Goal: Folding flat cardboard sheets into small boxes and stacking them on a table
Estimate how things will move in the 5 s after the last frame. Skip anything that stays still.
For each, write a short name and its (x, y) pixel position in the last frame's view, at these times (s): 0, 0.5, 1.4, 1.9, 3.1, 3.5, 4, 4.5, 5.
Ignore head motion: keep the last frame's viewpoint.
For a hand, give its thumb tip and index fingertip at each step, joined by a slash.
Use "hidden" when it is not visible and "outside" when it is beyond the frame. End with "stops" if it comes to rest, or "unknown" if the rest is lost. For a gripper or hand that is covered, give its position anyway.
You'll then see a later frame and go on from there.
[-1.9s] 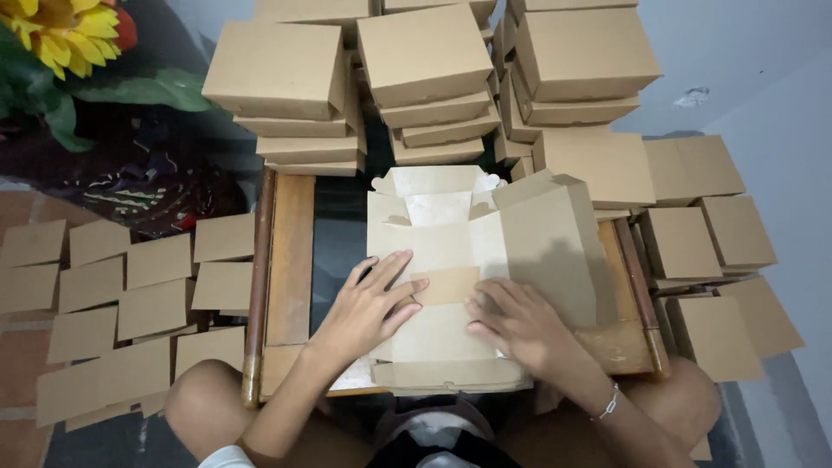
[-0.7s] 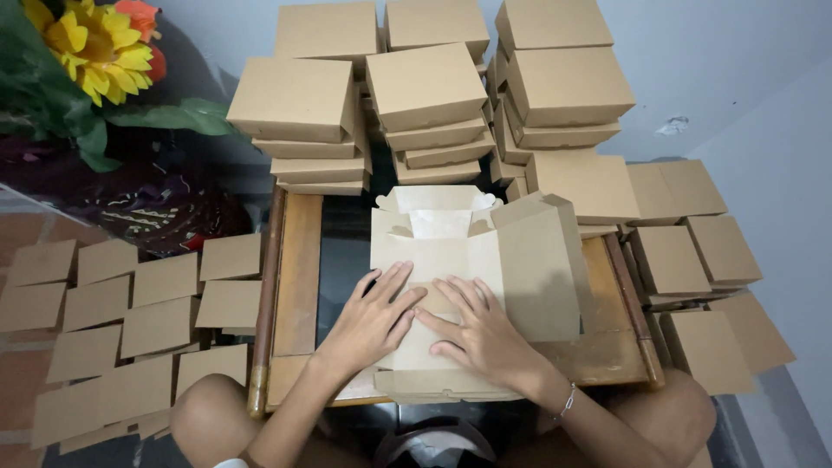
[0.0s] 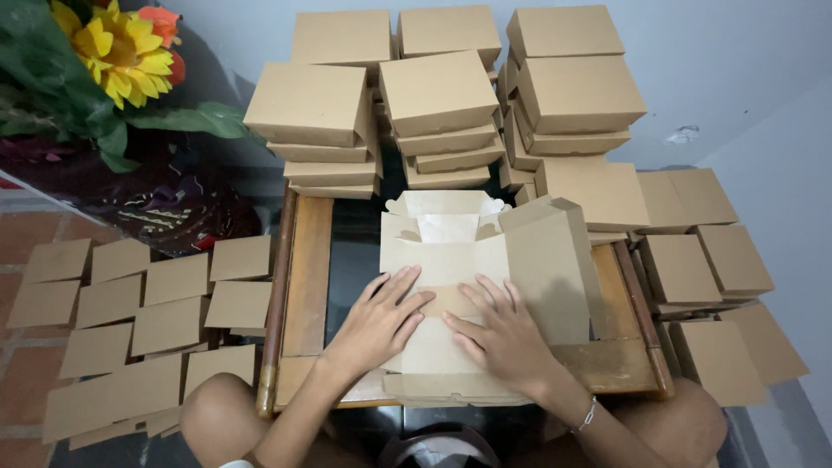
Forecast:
flat die-cut cardboard box sheet: (490, 269) (490, 269) (488, 268) (471, 263) (439, 251) (438, 257) (436, 266) stops
left hand: (421, 315)/(431, 295) (420, 314)/(431, 295) (424, 319)/(425, 291) (407, 302)/(421, 282) (374, 282)/(377, 259) (426, 313)/(430, 281) (432, 335)/(420, 320) (432, 335)/(444, 304) (433, 334)/(443, 299)
right hand: (456, 339)/(445, 320) (473, 331)/(466, 319) (481, 331)/(474, 311) (470, 333)/(459, 301) (471, 328)/(466, 303) (464, 338)/(471, 308) (448, 341)/(459, 313) (453, 302)/(454, 285) (459, 309)/(458, 306)

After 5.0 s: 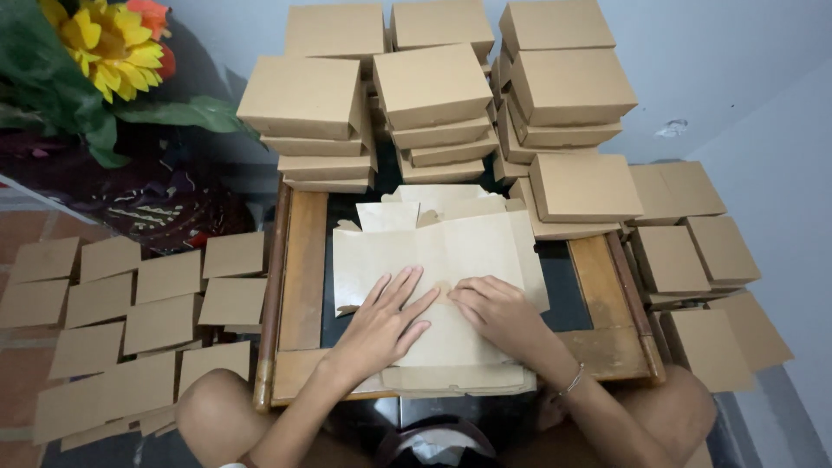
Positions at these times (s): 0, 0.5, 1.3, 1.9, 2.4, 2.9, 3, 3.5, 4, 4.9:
flat die-cut cardboard box sheet: (434, 260) (434, 259) (432, 261) (430, 260) (432, 259) (434, 260) (433, 260) (431, 261) (408, 260) (397, 257)
left hand: (430, 326)/(440, 292) (429, 327)/(437, 293) (430, 326)/(434, 281) (429, 325)/(433, 281) (429, 325)/(434, 283) (432, 327)/(435, 284) (436, 336)/(435, 283) (438, 339)/(435, 282) (416, 337)/(412, 282) (418, 332)/(420, 288)
right hand: (456, 302)/(454, 299) (459, 325)/(449, 309) (443, 330)/(439, 312) (433, 350)/(422, 305) (438, 347)/(424, 303) (452, 346)/(444, 309) (459, 344)/(451, 308) (476, 342)/(465, 289) (476, 328)/(468, 286) (462, 327)/(453, 296)

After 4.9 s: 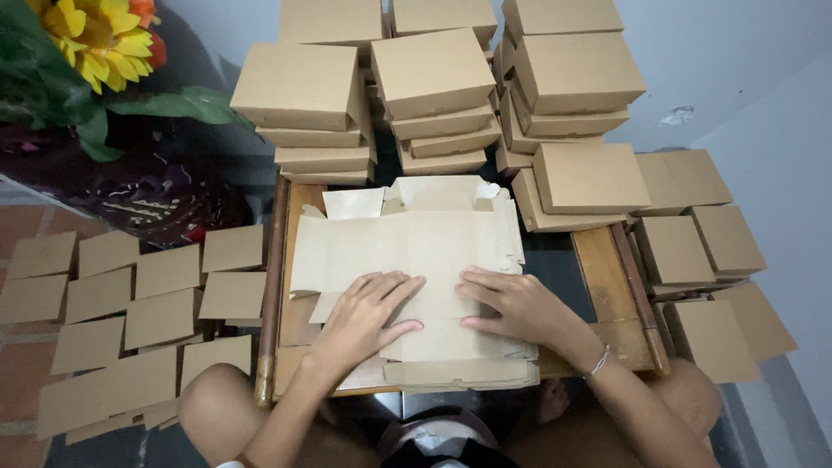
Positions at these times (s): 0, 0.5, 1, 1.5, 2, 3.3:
left hand: (419, 327)/(421, 282) (419, 320)/(419, 297) (417, 307)/(427, 285) stops
right hand: (463, 321)/(455, 290) (463, 319)/(456, 296) (470, 293)/(463, 289) (473, 283)/(470, 279) (472, 289)/(478, 277) (425, 301)/(439, 272)

